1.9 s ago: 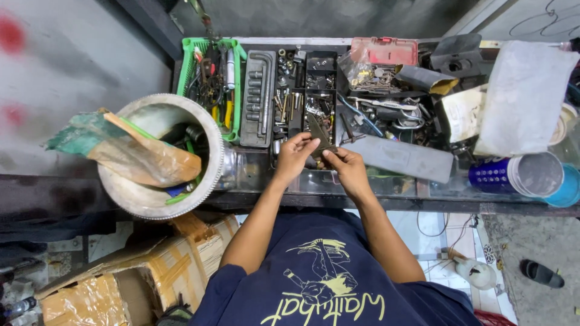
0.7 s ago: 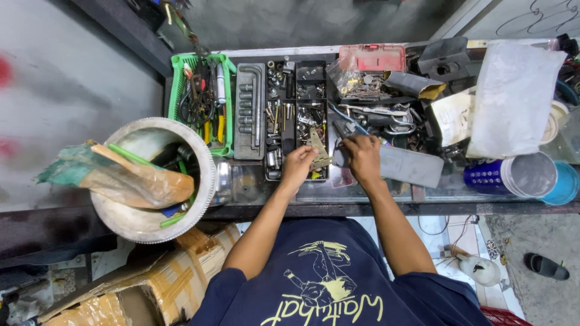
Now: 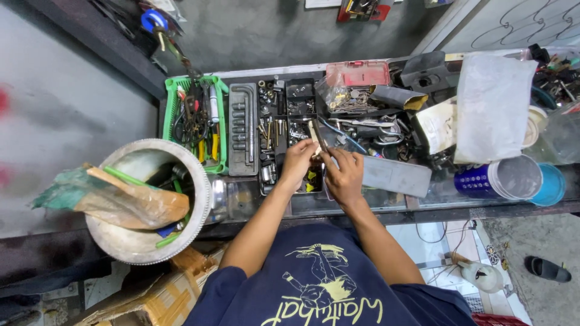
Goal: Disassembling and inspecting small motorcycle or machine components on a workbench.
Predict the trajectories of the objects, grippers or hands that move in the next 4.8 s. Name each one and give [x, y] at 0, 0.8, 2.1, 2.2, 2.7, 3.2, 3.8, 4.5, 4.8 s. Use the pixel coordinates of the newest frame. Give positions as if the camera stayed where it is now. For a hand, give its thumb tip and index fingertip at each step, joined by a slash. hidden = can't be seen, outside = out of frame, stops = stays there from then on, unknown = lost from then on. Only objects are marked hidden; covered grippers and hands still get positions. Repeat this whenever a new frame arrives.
flat tapered metal plate: [314, 139] [307, 140] [283, 179] [282, 179] [278, 179] [241, 172] [182, 190] [113, 212] [130, 215]
dark metal bar tool: [321, 139] [312, 141] [284, 178] [282, 178] [278, 178] [239, 170] [176, 188] [107, 213] [124, 216]
left hand: [315, 144]/[321, 143] [312, 150]/[316, 148] [286, 188]/[285, 182] [285, 189]/[285, 183] [280, 190]/[278, 182] [244, 189]/[234, 172] [196, 223]/[156, 196] [140, 238]/[72, 219] [134, 233]/[88, 207]
right hand: [329, 166]/[322, 151] [319, 172]/[320, 158] [289, 196]/[289, 188] [287, 197]/[288, 188] [282, 196]/[283, 189] [256, 186]/[252, 177] [199, 199]/[193, 190] [129, 225]/[123, 213] [142, 225]/[130, 215]

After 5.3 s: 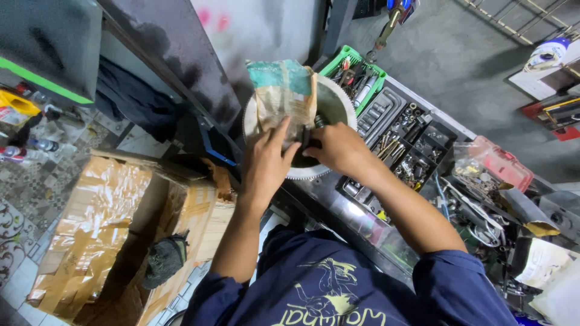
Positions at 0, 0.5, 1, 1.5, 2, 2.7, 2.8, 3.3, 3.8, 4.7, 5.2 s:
long gray case lid: [461, 264] [461, 264] [461, 264] [461, 264] [478, 283] [460, 277] [462, 279] [454, 213] [419, 172] [374, 123] [370, 117]
left hand: [299, 144]/[289, 113] [304, 143]/[295, 119] [359, 149]/[364, 123] [467, 225]/[487, 208] [439, 256]/[455, 242] [437, 268]/[455, 249] [441, 270]/[460, 250] [448, 253]/[441, 219] [385, 201]/[392, 178] [369, 164]/[363, 125] [370, 153]/[364, 118]
right hand: [308, 155]/[309, 142] [321, 145]/[328, 127] [366, 154]/[382, 129] [476, 235]/[504, 223] [450, 271]/[475, 252] [451, 290]/[478, 265] [453, 292]/[481, 269] [459, 255]/[504, 244] [427, 195]/[434, 185] [381, 135]/[386, 129] [379, 126]/[383, 126]

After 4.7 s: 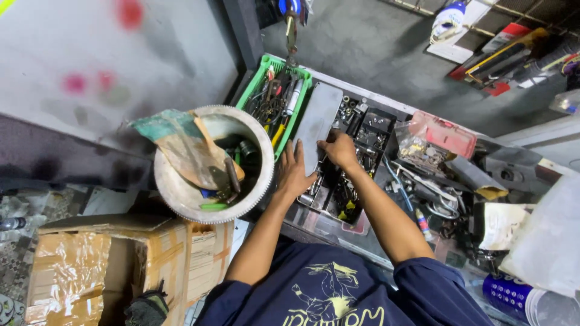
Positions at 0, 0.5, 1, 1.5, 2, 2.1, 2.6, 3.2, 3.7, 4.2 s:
left hand: [316, 175]/[297, 139] [314, 163]/[298, 131] [313, 163]/[303, 135] [315, 164]/[309, 143] [371, 209]/[373, 190] [380, 215]/[384, 196] [415, 222]/[421, 204] [425, 221]/[426, 208] [420, 223]/[421, 210] [419, 225]/[419, 212]
right hand: [319, 142]/[324, 134] [314, 135]/[321, 131] [338, 136]/[342, 131] [349, 156]/[354, 149] [386, 205]/[396, 195] [397, 211]/[408, 202] [422, 221]/[433, 218] [433, 217]/[437, 218] [430, 213]/[438, 207] [427, 214]/[433, 211]

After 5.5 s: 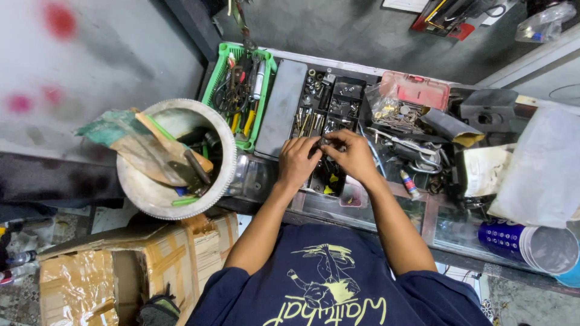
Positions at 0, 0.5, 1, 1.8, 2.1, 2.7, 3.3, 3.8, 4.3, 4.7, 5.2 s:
small dark metal part: [323, 143] [324, 109] [318, 64] hidden hidden hidden hidden hidden hidden hidden hidden
left hand: [320, 150]/[317, 138] [311, 120]/[308, 111] [304, 110]/[302, 102] [304, 104]/[302, 93] [306, 108]/[303, 97] [336, 136]/[334, 119] [380, 140]/[381, 121] [391, 119]/[387, 98] [389, 107]/[386, 100] [401, 101]/[401, 100] [394, 120]/[396, 111]
right hand: [324, 147]/[326, 136] [323, 114]/[326, 106] [315, 72]/[316, 61] [314, 68]/[316, 59] [320, 69]/[321, 55] [347, 137]/[351, 122] [401, 122]/[417, 104] [409, 114]/[421, 102] [415, 107]/[417, 106] [417, 104]/[416, 105] [408, 115]/[405, 110]

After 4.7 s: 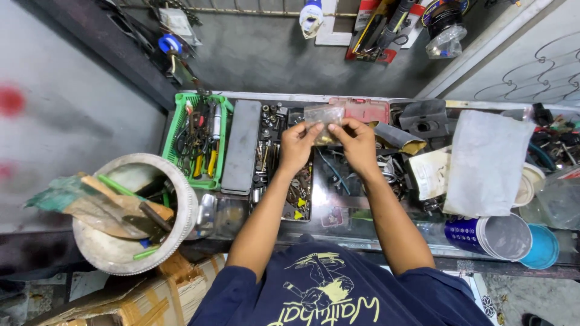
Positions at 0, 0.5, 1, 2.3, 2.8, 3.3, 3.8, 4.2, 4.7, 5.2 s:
clear plastic bag of small parts: [324, 125] [317, 126] [313, 133] [311, 145] [307, 148] [285, 158] [281, 187] [273, 197] [272, 202] [272, 209]
left hand: [319, 127]/[322, 126] [306, 148]/[310, 139] [304, 159]/[307, 151] [300, 156]/[299, 150] [297, 160]/[298, 149] [282, 172]/[284, 168] [274, 207]/[274, 197] [259, 210]/[258, 200] [261, 210]/[261, 207] [265, 211]/[268, 209]
right hand: [331, 128]/[331, 129] [318, 141]/[317, 137] [310, 146]/[307, 139] [310, 160]/[308, 143] [305, 162]/[302, 148] [288, 187]/[281, 168] [282, 209]/[279, 199] [263, 223]/[265, 211] [259, 220]/[267, 215] [261, 231]/[264, 223]

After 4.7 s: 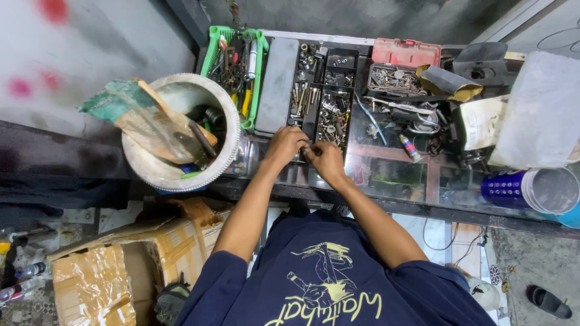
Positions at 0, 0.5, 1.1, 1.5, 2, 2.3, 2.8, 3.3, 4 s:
blue-handled thin tool: [372, 120] [372, 120] [372, 120] [372, 120] [373, 106] [375, 105] [377, 108] [380, 112] hidden
silver locking pliers: [405, 109] [405, 109] [405, 109] [405, 109] [405, 109] [426, 118] stops
left hand: [306, 143]/[306, 141] [309, 145]/[313, 144] [315, 146]/[316, 143] [349, 134]/[349, 127] [376, 124]/[380, 116] [379, 124]/[383, 116] [385, 131]/[388, 120] [389, 131]/[386, 122] [396, 124]/[389, 122]
right hand: [305, 152]/[312, 149] [306, 163]/[310, 156] [321, 162]/[324, 155] [349, 145]/[353, 135] [381, 126]/[394, 105] [382, 132]/[399, 98] [394, 122]/[406, 95] [396, 131]/[409, 102] [415, 122]/[410, 115]

